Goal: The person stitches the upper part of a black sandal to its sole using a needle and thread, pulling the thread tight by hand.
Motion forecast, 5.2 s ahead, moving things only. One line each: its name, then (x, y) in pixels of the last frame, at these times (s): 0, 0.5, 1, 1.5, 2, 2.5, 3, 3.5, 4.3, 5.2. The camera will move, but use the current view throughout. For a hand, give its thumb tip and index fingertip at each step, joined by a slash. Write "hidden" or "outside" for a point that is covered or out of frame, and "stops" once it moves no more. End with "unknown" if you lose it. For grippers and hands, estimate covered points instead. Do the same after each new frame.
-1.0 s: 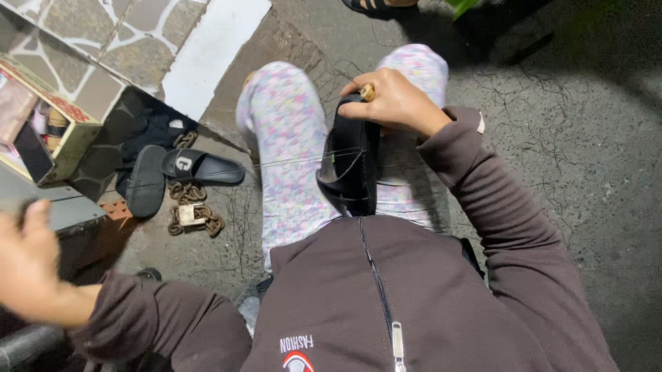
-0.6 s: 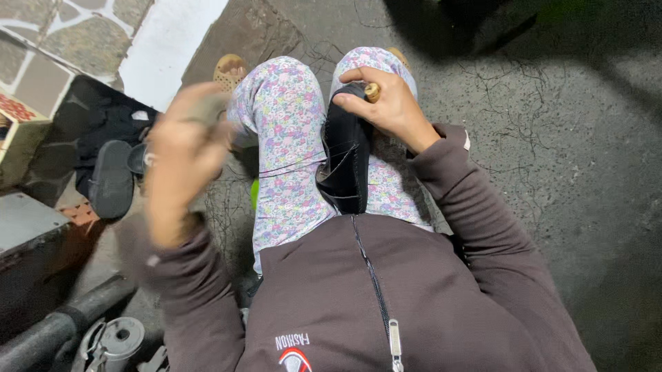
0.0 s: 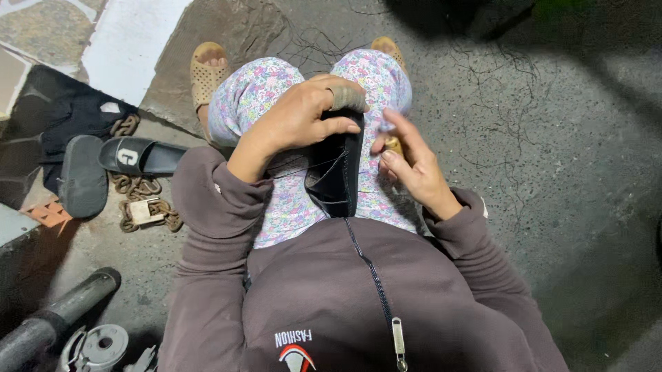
black sandal with stitched edge: (336, 160) (334, 159) (334, 158) (336, 156) (342, 156) (339, 155) (334, 150) stops
wooden-handled stitching awl: (392, 146) (383, 158) (385, 155) (391, 154) (384, 147) (378, 143) (375, 144) (376, 143) (386, 147) (399, 166)
dark sewing thread: (323, 165) (323, 165) (323, 165) (323, 165) (323, 165) (323, 165) (329, 168) (339, 145) (342, 145) (336, 159)
left hand: (360, 131)/(362, 105) (354, 130)/(326, 110) (357, 129)/(330, 110) (361, 130)/(337, 106) (360, 129)/(336, 98) (359, 127)/(336, 97) (319, 167)/(307, 176) (335, 152)/(341, 150) (341, 144)/(337, 132) (327, 159)/(319, 163)
right hand: (387, 153)/(389, 109) (375, 165)/(356, 140) (379, 160)/(355, 141) (392, 161)/(360, 140) (386, 156)/(361, 145) (378, 154)/(356, 143) (373, 151)/(353, 143) (374, 149)/(352, 142) (379, 154)/(350, 139) (375, 176)/(379, 150)

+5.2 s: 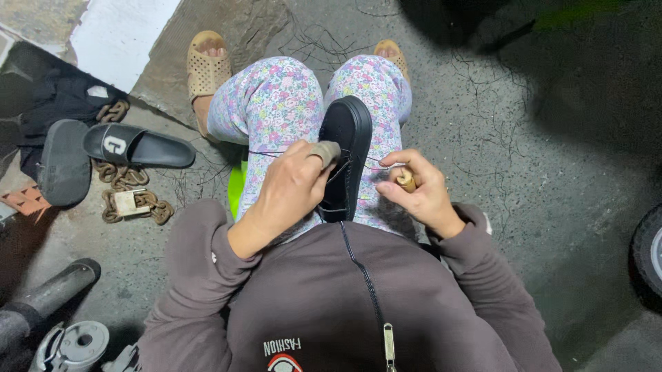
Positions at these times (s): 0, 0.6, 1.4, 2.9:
wooden-handled stitching awl: (403, 178) (379, 187) hidden (396, 147)
dark sewing thread: (339, 165) (354, 174) (497, 144) (396, 111)
left hand: (333, 167)/(325, 170) (353, 164)/(341, 169) (325, 151)/(331, 146) (394, 31)/(391, 33)
right hand: (379, 186)/(384, 160) (364, 189)/(358, 171) outside (363, 154)/(373, 154)

